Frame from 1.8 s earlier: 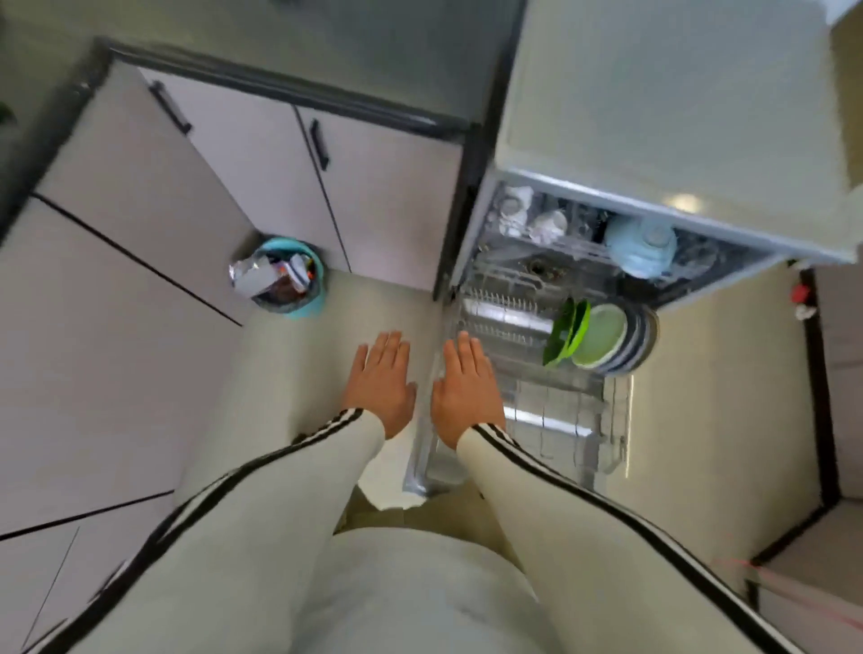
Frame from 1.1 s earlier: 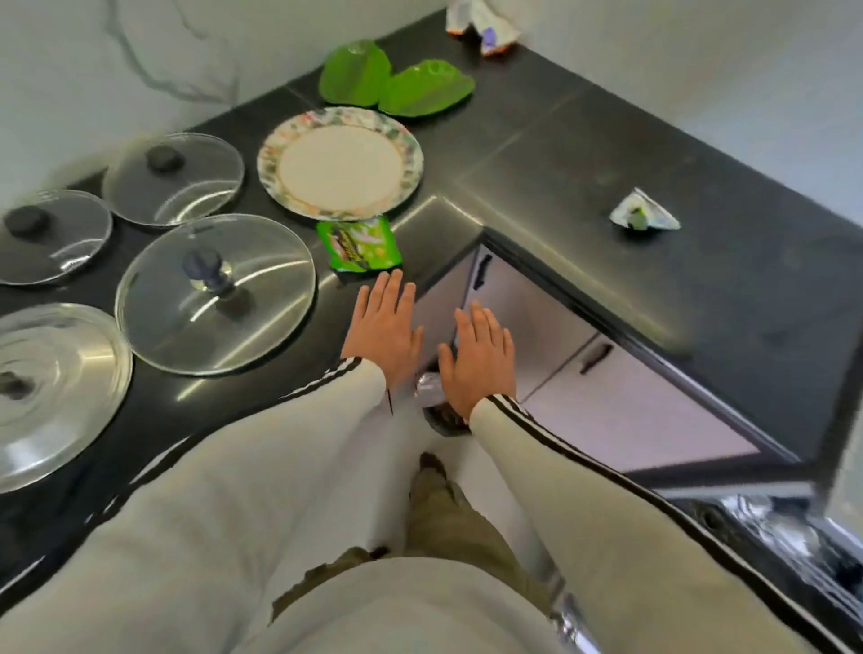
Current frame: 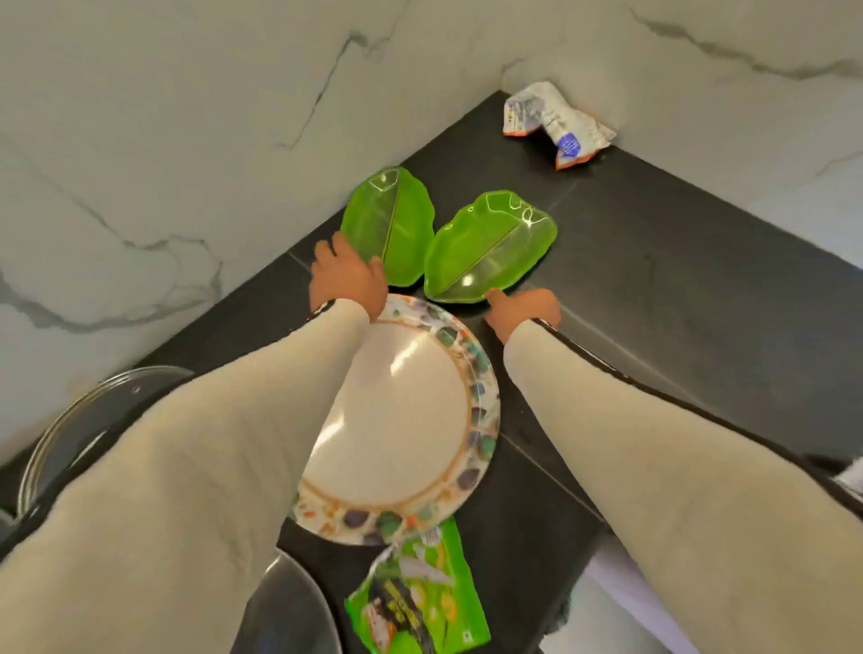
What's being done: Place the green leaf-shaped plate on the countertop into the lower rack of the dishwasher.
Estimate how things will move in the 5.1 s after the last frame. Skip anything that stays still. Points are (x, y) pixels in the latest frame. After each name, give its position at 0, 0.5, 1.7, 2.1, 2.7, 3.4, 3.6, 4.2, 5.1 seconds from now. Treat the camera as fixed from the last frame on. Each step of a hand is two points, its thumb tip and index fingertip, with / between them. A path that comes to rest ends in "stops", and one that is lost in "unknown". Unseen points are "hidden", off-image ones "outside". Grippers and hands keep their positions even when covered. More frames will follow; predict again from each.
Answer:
green leaf-shaped plate: (388, 225) (392, 228) outside outside outside outside outside outside outside
green leaf-shaped plate: (489, 245) (510, 256) outside outside outside outside outside outside outside
left hand: (373, 259)/(335, 236) (345, 258)/(343, 253) outside outside outside outside outside outside outside
right hand: (490, 292)/(506, 312) (514, 298)/(519, 302) outside outside outside outside outside outside outside

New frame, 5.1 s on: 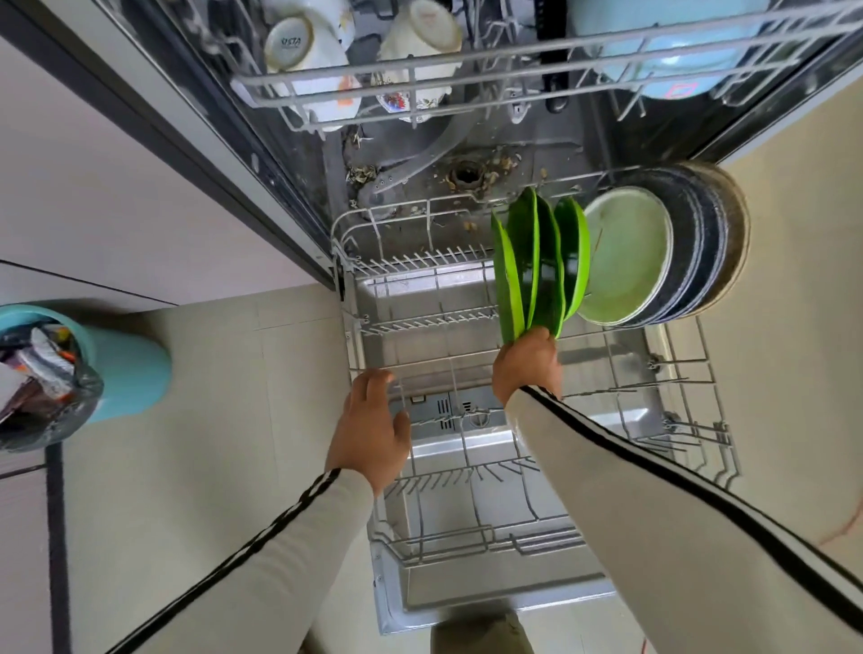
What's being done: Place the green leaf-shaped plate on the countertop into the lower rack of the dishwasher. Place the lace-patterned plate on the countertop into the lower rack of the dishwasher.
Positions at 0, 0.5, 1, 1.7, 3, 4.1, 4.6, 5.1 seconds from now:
left hand: (403, 411)/(393, 373) (409, 417)/(400, 379) (344, 501)/(327, 422) unknown
right hand: (516, 343)/(528, 343) (507, 362)/(528, 344) (443, 485)/(452, 416) unknown

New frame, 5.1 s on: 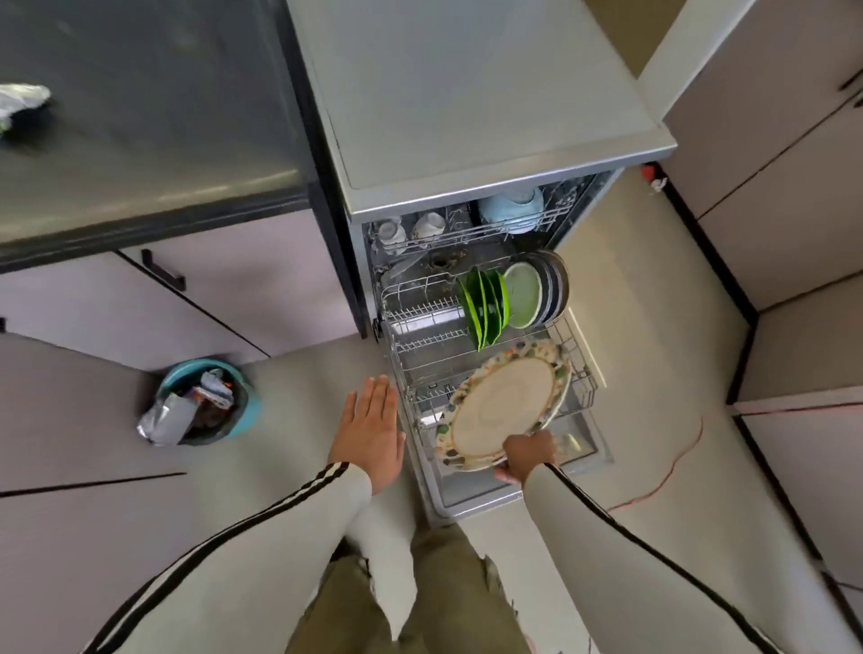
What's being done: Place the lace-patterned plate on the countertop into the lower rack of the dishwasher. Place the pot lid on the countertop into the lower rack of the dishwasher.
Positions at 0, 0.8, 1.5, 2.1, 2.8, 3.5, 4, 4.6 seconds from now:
white plate with patterned rim: (503, 405) (443, 293) (442, 336) (443, 308) (425, 316) (406, 317) stops
left hand: (401, 425)/(389, 380) (425, 383)/(417, 356) (420, 371)/(408, 347) (402, 395)/(398, 365) (408, 396)/(402, 368) (417, 399)/(407, 363) (367, 447)/(341, 402) outside
right hand: (510, 446)/(522, 436) (456, 334)/(461, 327) (480, 375)/(478, 352) (474, 300)/(459, 301) (439, 302)/(415, 301) (465, 356)/(432, 335) (403, 425)/(403, 380) outside

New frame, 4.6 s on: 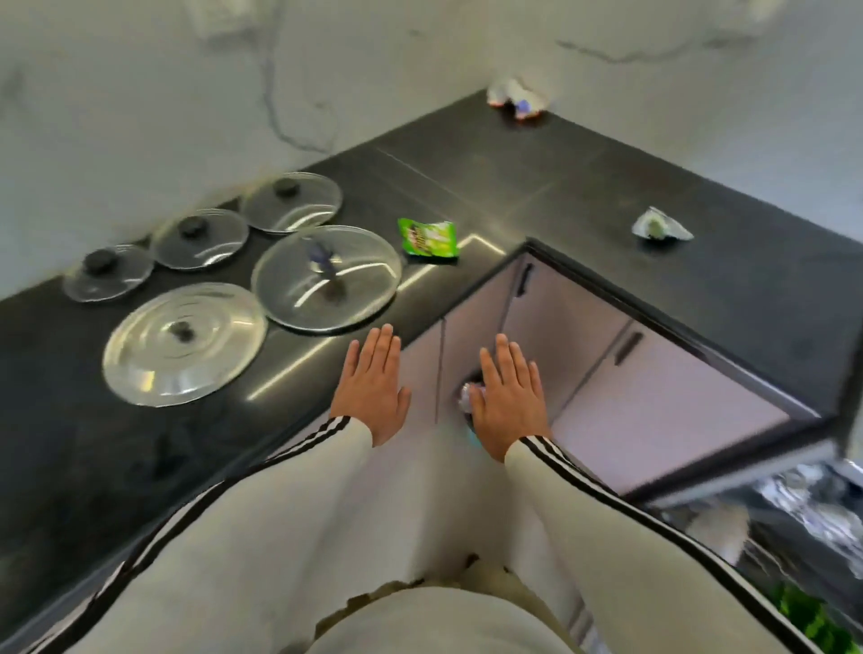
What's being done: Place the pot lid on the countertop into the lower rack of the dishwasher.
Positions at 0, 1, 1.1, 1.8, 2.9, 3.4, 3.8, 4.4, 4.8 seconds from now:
large glass lid with blue knob: (326, 278) (322, 262) (318, 257) (388, 324) outside outside outside outside outside
steel pot lid: (185, 342) (185, 342) (185, 342) (244, 357) (688, 634) outside outside outside outside
left hand: (407, 384)/(392, 336) (296, 333)/(267, 313) (290, 331)/(259, 311) (249, 352)/(239, 336) (681, 617)/(687, 603) outside outside outside outside
right hand: (475, 384)/(486, 348) (316, 256)/(316, 248) (313, 251)/(314, 243) (386, 311)/(392, 299) outside outside outside outside outside

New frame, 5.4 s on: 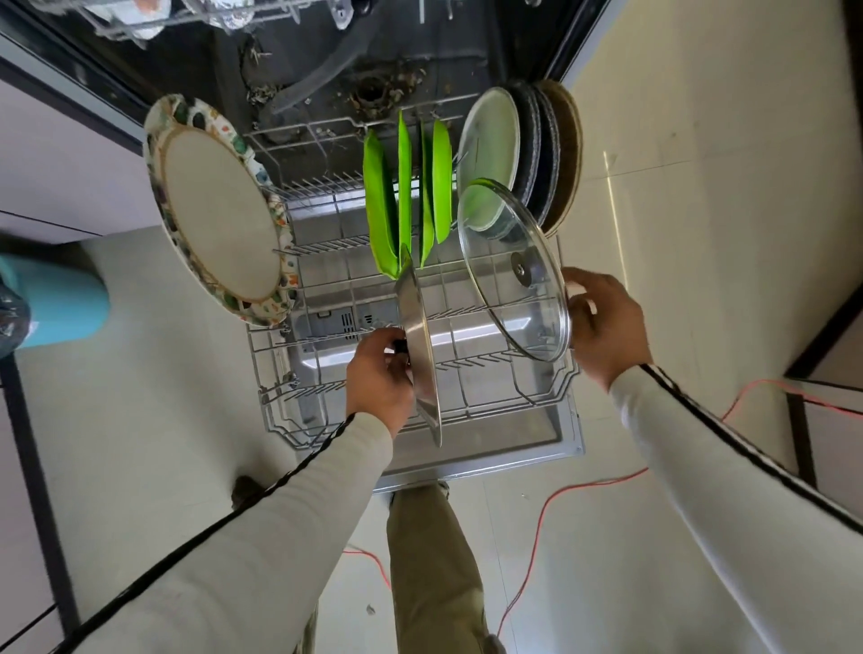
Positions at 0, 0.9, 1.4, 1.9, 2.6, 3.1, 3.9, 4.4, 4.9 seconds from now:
steel pot lid: (418, 348) (498, 325) (503, 333) (507, 330) (499, 327) (478, 336) (473, 341) (476, 351) (476, 351)
left hand: (388, 363)/(411, 340) (432, 344)/(417, 319) (405, 374)/(394, 353) (411, 387)/(402, 363) (312, 455)/(307, 424) (318, 459)/(312, 426) (327, 463)/(309, 411) outside unknown
right hand: (582, 303)/(564, 268) (503, 380)/(501, 397) (518, 373)/(524, 379) (531, 396)/(556, 397) (547, 368)/(551, 372) (558, 373)/(562, 382) (517, 386)/(542, 364) outside/(64, 574) unknown

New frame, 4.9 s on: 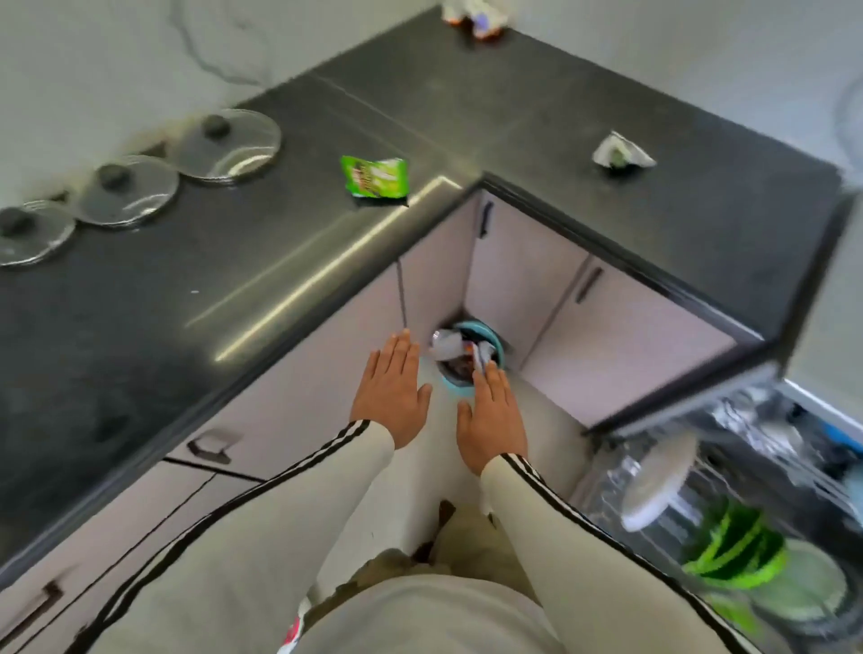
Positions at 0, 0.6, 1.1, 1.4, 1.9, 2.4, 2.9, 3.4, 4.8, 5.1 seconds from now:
medium glass lid with black knob: (224, 146) (224, 146) (224, 146) (224, 146) (237, 127) (496, 165) (729, 561) (727, 627) (686, 569) (676, 547)
smaller glass lid with black knob: (124, 190) (124, 190) (124, 190) (124, 190) (127, 178) (344, 138) (606, 396) (668, 507) (619, 552) (622, 551)
left hand: (426, 379)/(411, 337) (234, 253)/(191, 228) (141, 208)/(100, 184) (133, 167)/(119, 149) (133, 180)/(118, 151) (358, 175)/(351, 132) (604, 396)/(623, 388) (665, 508)/(692, 498) (616, 539)/(634, 537) (620, 538)/(636, 536)
right hand: (464, 396)/(482, 362) (298, 230)/(293, 194) (203, 195)/(188, 170) (211, 146)/(189, 123) (230, 121)/(222, 110) (490, 172)/(487, 144) (746, 564)/(747, 538) (760, 653)/(766, 639) (688, 549)/(662, 561) (667, 523)/(666, 530)

